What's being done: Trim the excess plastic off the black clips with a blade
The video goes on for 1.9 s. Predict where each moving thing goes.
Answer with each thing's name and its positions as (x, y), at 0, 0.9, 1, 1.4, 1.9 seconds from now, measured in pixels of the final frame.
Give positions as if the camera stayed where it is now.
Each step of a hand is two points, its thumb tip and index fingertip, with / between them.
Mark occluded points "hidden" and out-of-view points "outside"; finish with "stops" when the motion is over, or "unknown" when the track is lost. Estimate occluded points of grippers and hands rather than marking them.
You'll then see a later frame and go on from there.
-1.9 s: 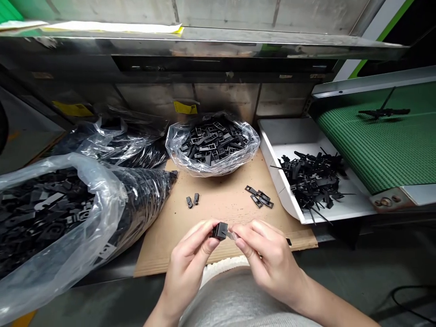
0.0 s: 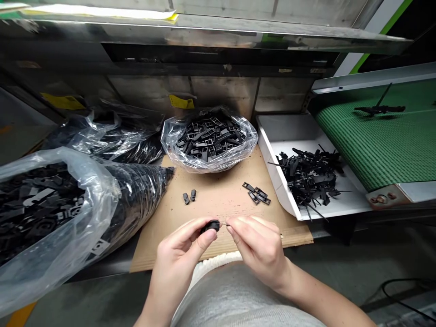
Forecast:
utility knife: (238, 227) (244, 239) (244, 238) (238, 240) (249, 229)
black plastic clip: (212, 226) (212, 232) (212, 231) (215, 235) (218, 230)
left hand: (215, 231)/(214, 223) (212, 236)/(218, 226) (213, 236)/(220, 226) (214, 238)/(223, 228) (207, 234)/(220, 222)
right hand: (233, 231)/(222, 226) (228, 236)/(229, 259) (228, 235)/(227, 254) (226, 243)/(229, 260) (234, 228)/(238, 248)

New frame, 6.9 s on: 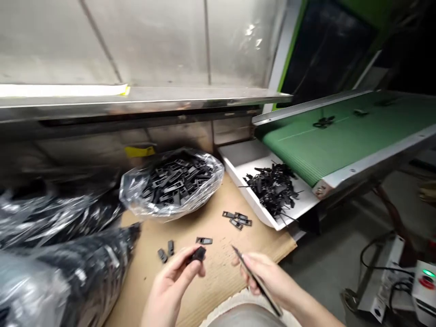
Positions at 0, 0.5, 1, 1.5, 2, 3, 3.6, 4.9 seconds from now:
utility knife: (256, 279) (220, 276) (241, 263) (234, 267) (234, 237) (230, 263) (235, 271) (235, 265)
black plastic clip: (197, 255) (193, 271) (201, 269) (204, 272) (208, 264) (204, 268) (203, 273) (206, 277)
left hand: (200, 256)/(202, 247) (197, 276)/(198, 263) (206, 273)/(204, 259) (204, 276)/(206, 261) (209, 271)/(211, 255) (204, 276)/(201, 263) (200, 278)/(204, 268) (191, 294)/(206, 272)
right hand: (241, 253)/(232, 268) (216, 277)/(206, 278) (239, 250)/(227, 257) (215, 278)/(220, 304) (218, 240)/(227, 248) (226, 265)/(217, 263) (217, 277)/(228, 300) (219, 268)/(228, 293)

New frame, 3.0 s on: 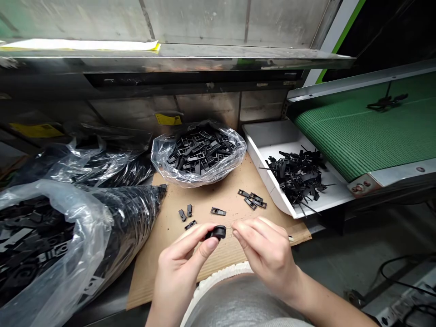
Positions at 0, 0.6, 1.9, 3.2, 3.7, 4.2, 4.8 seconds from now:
utility knife: (244, 234) (248, 242) (248, 238) (228, 245) (220, 248) (219, 238) (245, 254)
black plastic clip: (217, 233) (216, 236) (219, 240) (205, 241) (196, 247) (200, 247) hidden
left hand: (217, 239)/(216, 227) (213, 240)/(218, 232) (203, 250)/(220, 236) (206, 250)/(201, 234) (204, 257)/(200, 237) (207, 257)/(206, 241) unknown
right hand: (239, 235)/(230, 231) (229, 243)/(238, 266) (232, 236)/(238, 259) (226, 248)/(212, 245) (216, 252)/(213, 268) (201, 243)/(200, 240) (230, 239)/(227, 236)

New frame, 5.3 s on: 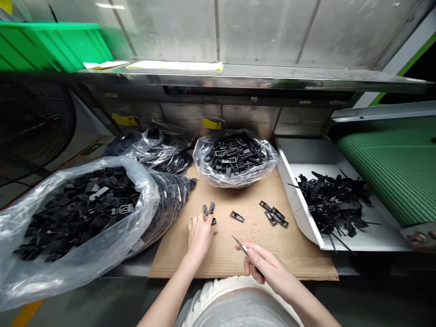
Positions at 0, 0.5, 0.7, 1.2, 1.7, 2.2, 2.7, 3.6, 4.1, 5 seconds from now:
utility knife: (251, 258) (257, 252) (256, 256) (264, 250) (263, 256) (267, 243) (254, 241) (263, 247) (255, 269) (262, 276)
black plastic clip: (212, 222) (232, 241) (232, 245) (234, 244) (233, 239) (229, 238) (229, 239) (233, 241) (232, 241) (233, 246)
left hand: (220, 222)/(217, 218) (233, 248)/(235, 236) (233, 251)/(236, 240) (234, 249)/(242, 237) (233, 246)/(239, 234) (228, 235)/(229, 231) (232, 245)/(235, 236) (232, 246)/(243, 236) (230, 245)/(241, 238) (231, 250)/(241, 240)
right hand: (247, 248)/(236, 252) (256, 255)/(244, 249) (253, 257)/(242, 254) (259, 242)/(247, 247) (246, 253)/(245, 270) (258, 237)/(251, 243) (251, 243)/(242, 234) (250, 245)/(243, 254) (250, 265)/(245, 282) (259, 263)/(253, 281)

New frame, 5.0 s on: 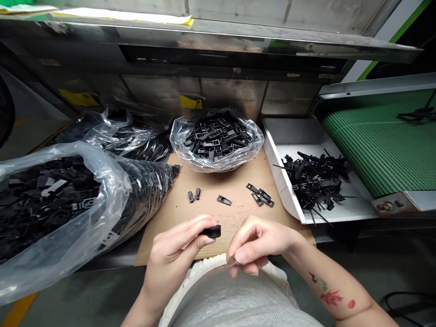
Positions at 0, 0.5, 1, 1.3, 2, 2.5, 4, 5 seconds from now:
utility knife: (238, 261) (244, 220) (241, 243) (244, 246) (242, 226) (249, 227) (253, 209) hidden
black plastic clip: (212, 233) (214, 220) hidden hidden hidden hidden hidden hidden
black plastic clip: (191, 196) (191, 196) (191, 196) (189, 196) (214, 222) (220, 221) (217, 221) (243, 226)
left hand: (209, 237)/(218, 227) (214, 226)/(214, 210) (170, 207)/(172, 199) (196, 192)/(194, 189) (214, 230)/(220, 216) (218, 228)/(227, 214) (216, 228)/(223, 221) (241, 233)/(241, 219)
right hand: (236, 249)/(230, 267) (228, 206)/(234, 214) (228, 225)/(225, 220) (230, 230)/(227, 227) (231, 225)/(217, 221) (234, 222)/(232, 236) (247, 205)/(236, 204) (239, 234)/(235, 226)

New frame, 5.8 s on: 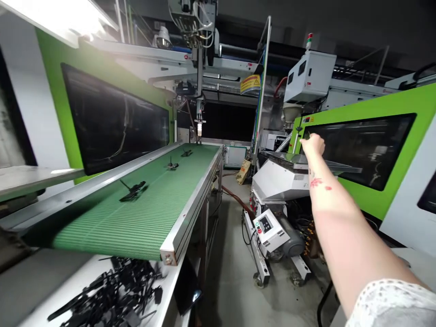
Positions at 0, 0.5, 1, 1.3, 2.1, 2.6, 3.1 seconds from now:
right hand: (309, 122)/(306, 122) outside unknown

